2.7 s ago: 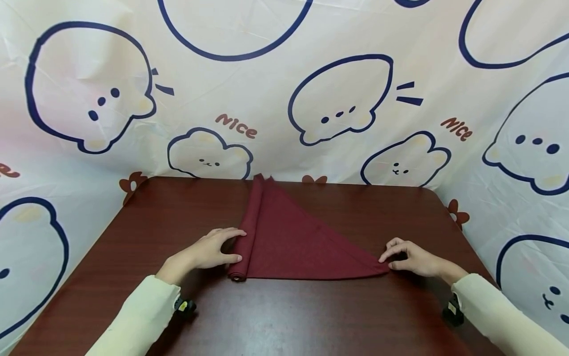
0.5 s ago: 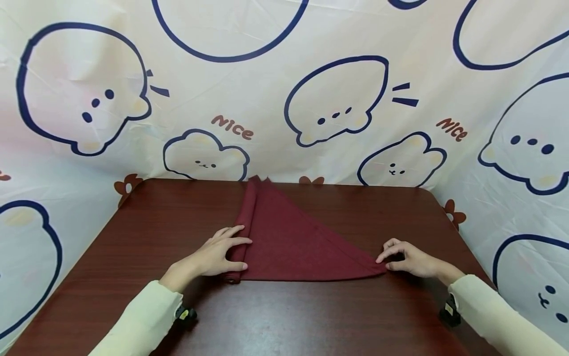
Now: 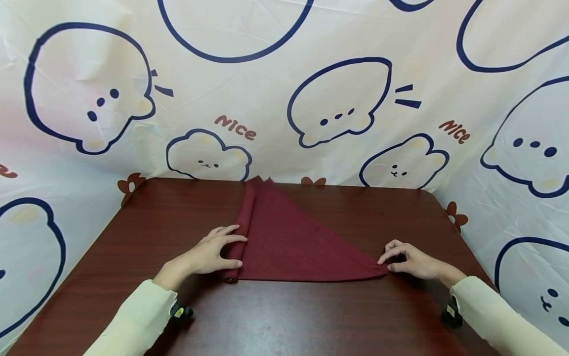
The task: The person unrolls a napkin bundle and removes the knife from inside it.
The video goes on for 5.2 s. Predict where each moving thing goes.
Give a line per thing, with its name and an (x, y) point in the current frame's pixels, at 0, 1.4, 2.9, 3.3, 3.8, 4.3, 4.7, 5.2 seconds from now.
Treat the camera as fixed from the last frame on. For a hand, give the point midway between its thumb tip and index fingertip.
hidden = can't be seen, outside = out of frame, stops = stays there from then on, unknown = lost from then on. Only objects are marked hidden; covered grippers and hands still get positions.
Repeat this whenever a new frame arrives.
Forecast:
left hand: (238, 252) (224, 250) (231, 245) (237, 247) (236, 250) (234, 252) (232, 252) (229, 250)

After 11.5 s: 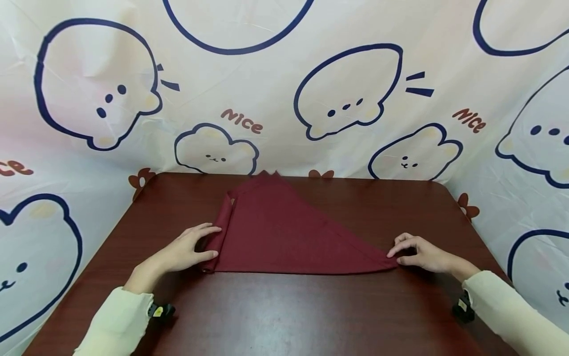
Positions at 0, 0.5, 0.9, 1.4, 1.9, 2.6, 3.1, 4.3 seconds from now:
wooden knife: (232, 202) (232, 201) (233, 201) (230, 204) (224, 203) (221, 203) hidden (212, 208)
left hand: (214, 241) (223, 239) (227, 243) (219, 242) (213, 239) (207, 237) (204, 237) (198, 235)

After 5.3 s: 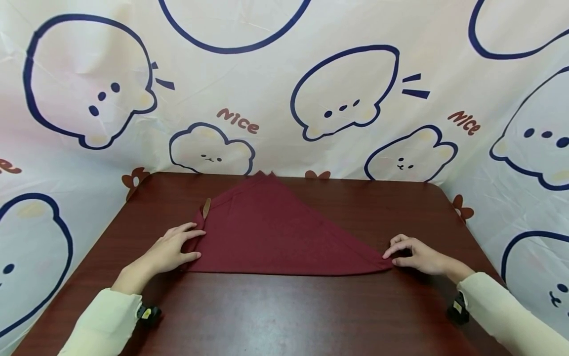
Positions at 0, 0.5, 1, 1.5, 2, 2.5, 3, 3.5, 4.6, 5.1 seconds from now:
wooden knife: (206, 210) (205, 210) (202, 211) (197, 212) (196, 212) (196, 213) stops
left hand: (198, 244) (194, 243) (187, 241) (179, 240) (180, 240) (188, 247) (183, 246) (180, 246) (174, 244) (171, 243)

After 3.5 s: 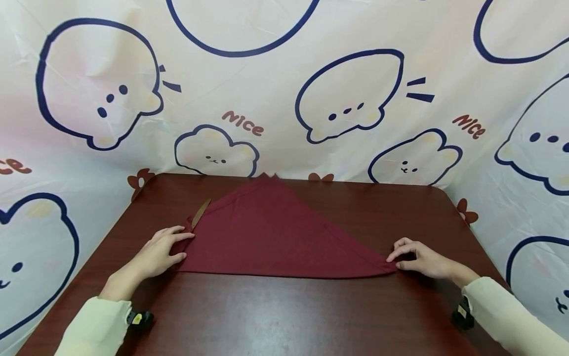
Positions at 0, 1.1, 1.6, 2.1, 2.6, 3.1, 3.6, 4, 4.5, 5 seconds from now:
wooden knife: (198, 216) (197, 216) (196, 216) (195, 216) (195, 216) (190, 216) (189, 216) (183, 218) (170, 220) (168, 221)
left hand: (184, 247) (178, 244) (175, 243) (172, 242) (177, 244) (171, 241) (172, 243) (168, 241) (158, 239) (152, 239)

